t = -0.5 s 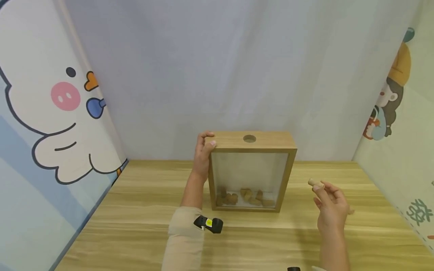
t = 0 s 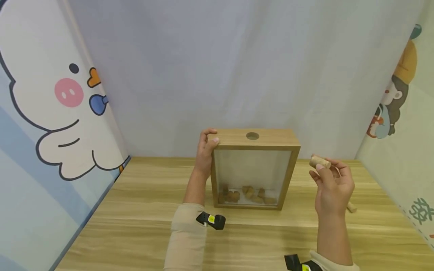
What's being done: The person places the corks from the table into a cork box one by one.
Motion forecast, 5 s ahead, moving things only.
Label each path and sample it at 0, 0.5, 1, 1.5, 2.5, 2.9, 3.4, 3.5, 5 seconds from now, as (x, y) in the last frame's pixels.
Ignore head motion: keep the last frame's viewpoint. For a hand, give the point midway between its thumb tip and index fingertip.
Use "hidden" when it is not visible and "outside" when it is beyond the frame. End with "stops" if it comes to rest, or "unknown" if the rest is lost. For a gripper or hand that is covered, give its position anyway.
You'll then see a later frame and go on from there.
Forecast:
tan cork: (320, 162) (290, 130) (255, 128) (253, 134) hidden hidden hidden hidden hidden
tan cork: (351, 208) (351, 208) (351, 208) (351, 208) (351, 208) (351, 208) (351, 208) (351, 208) (350, 196)
right hand: (313, 161) (285, 130) (248, 126) (248, 129) (314, 160) (329, 174) (342, 186) (348, 189) (338, 192)

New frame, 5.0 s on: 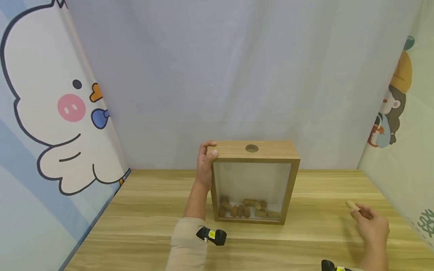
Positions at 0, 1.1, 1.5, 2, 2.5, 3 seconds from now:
tan cork: (353, 206) (320, 168) (308, 149) (281, 131) (253, 140) (252, 141)
right hand: (342, 202) (317, 162) (309, 146) (281, 128) (252, 135) (248, 137)

